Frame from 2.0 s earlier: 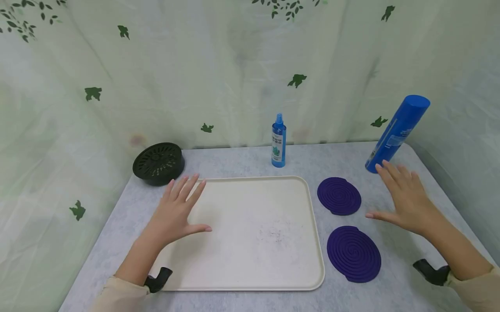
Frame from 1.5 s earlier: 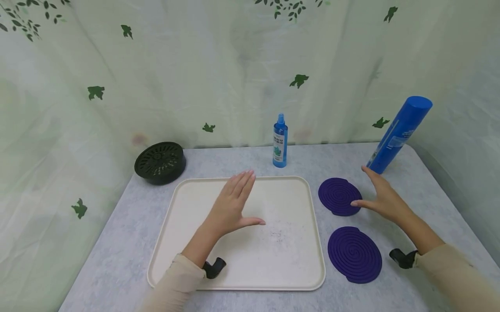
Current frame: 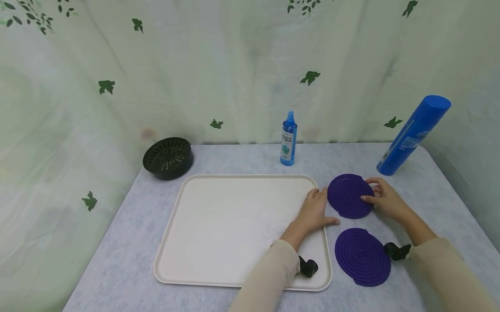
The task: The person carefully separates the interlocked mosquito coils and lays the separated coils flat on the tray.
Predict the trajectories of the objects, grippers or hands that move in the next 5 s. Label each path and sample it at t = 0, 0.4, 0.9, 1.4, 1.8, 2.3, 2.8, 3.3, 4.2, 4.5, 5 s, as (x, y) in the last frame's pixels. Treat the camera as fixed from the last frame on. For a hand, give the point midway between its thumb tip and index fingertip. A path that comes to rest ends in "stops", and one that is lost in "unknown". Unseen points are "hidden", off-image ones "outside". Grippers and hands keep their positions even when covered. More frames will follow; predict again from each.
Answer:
purple spiral mosquito coil: (351, 196) (353, 187) (327, 190) (303, 193) (297, 187) (296, 180) (293, 185) (288, 188) (282, 187) (277, 182) (273, 183)
purple spiral mosquito coil: (351, 196) (353, 187) (327, 190) (303, 193) (297, 187) (296, 180) (294, 185) (291, 188) (296, 186) (297, 182) (299, 183)
left hand: (325, 203) (325, 190) (297, 187) (278, 192) (288, 193) (291, 193) (283, 189) (280, 191) (276, 193) (268, 190) (253, 180)
right hand: (356, 188) (359, 180) (338, 184) (311, 185) (298, 177) (292, 184) (289, 187) (283, 190) (287, 192) (289, 191) (303, 182)

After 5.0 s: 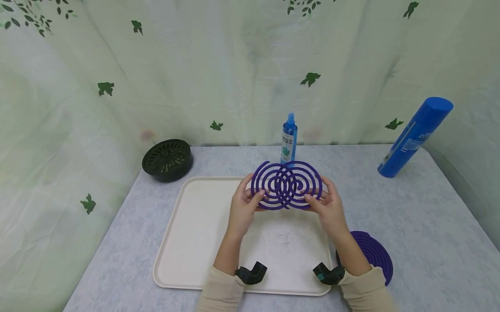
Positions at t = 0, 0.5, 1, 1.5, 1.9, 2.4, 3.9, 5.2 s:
purple spiral mosquito coil: (273, 185) (275, 196) (272, 194) (271, 196) (271, 196) (272, 193) (267, 194) (261, 183)
purple spiral mosquito coil: (299, 185) (299, 201) (297, 199) (297, 201) (298, 200) (299, 197) (294, 199) (295, 187)
left hand: (252, 182) (254, 188) (251, 186) (250, 187) (250, 186) (250, 186) (245, 186) (238, 180)

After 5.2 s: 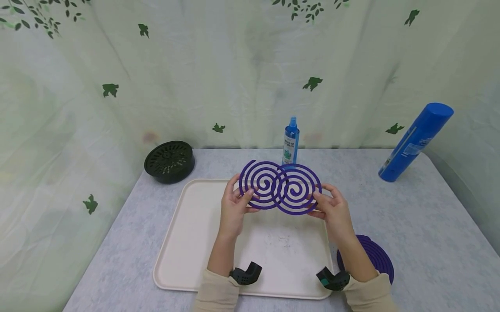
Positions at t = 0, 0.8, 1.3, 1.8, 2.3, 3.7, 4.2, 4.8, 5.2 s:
purple spiral mosquito coil: (263, 185) (266, 189) (261, 190) (258, 197) (239, 195) (215, 200) stops
purple spiral mosquito coil: (297, 189) (299, 198) (295, 199) (298, 207) (297, 204) (288, 205) stops
left hand: (241, 182) (242, 185) (237, 186) (234, 190) (215, 188) (200, 204) (201, 206) (200, 197) (234, 206)
right hand: (308, 189) (308, 194) (306, 194) (308, 198) (307, 194) (293, 204) (292, 205) (297, 201) (335, 212)

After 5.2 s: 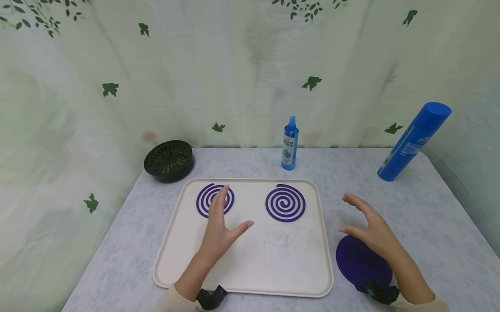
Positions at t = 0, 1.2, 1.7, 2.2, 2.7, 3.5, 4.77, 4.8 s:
purple spiral mosquito coil: (363, 262) (363, 262) (361, 265) (338, 234) (307, 209) (294, 193) (288, 194) (287, 194)
purple spiral mosquito coil: (363, 262) (363, 262) (361, 265) (338, 234) (307, 209) (294, 193) (290, 194) (290, 194)
left hand: (233, 204) (332, 266) (334, 265) (321, 235) (295, 214) (290, 210) (283, 207) (282, 207)
right hand: (334, 211) (356, 247) (360, 244) (352, 225) (320, 202) (294, 199) (286, 199) (286, 199)

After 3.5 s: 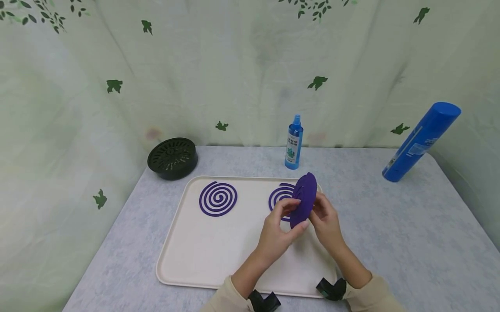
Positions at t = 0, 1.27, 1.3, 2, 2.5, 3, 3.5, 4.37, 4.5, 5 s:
purple spiral mosquito coil: (303, 202) (295, 203) (295, 203) (292, 203) (292, 198) (289, 198) (288, 203) (287, 202) (287, 203) (284, 208)
purple spiral mosquito coil: (303, 202) (297, 203) (297, 203) (297, 204) (299, 201) (301, 200) (299, 206) (303, 208) (305, 209) (309, 215)
left hand: (294, 211) (286, 208) (286, 208) (285, 209) (282, 206) (272, 200) (272, 198) (265, 196) stops
right hand: (298, 199) (290, 200) (290, 200) (287, 206) (295, 203) (303, 198) (300, 195) (304, 198) (304, 198) (307, 201)

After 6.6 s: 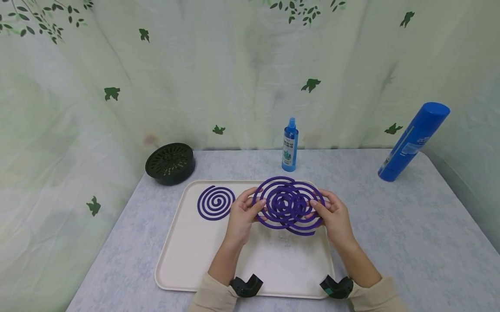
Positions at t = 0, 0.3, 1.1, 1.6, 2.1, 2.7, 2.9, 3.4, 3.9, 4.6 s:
purple spiral mosquito coil: (278, 203) (277, 206) (275, 210) (272, 201) (274, 205) (270, 200) (269, 201) (270, 208) (267, 203) (262, 205)
purple spiral mosquito coil: (300, 208) (299, 212) (299, 212) (296, 202) (295, 205) (306, 197) (306, 197) (306, 209) (304, 199) (305, 204)
left hand: (256, 195) (256, 198) (254, 204) (251, 199) (250, 200) (247, 197) (245, 198) (246, 204) (244, 201) (239, 203)

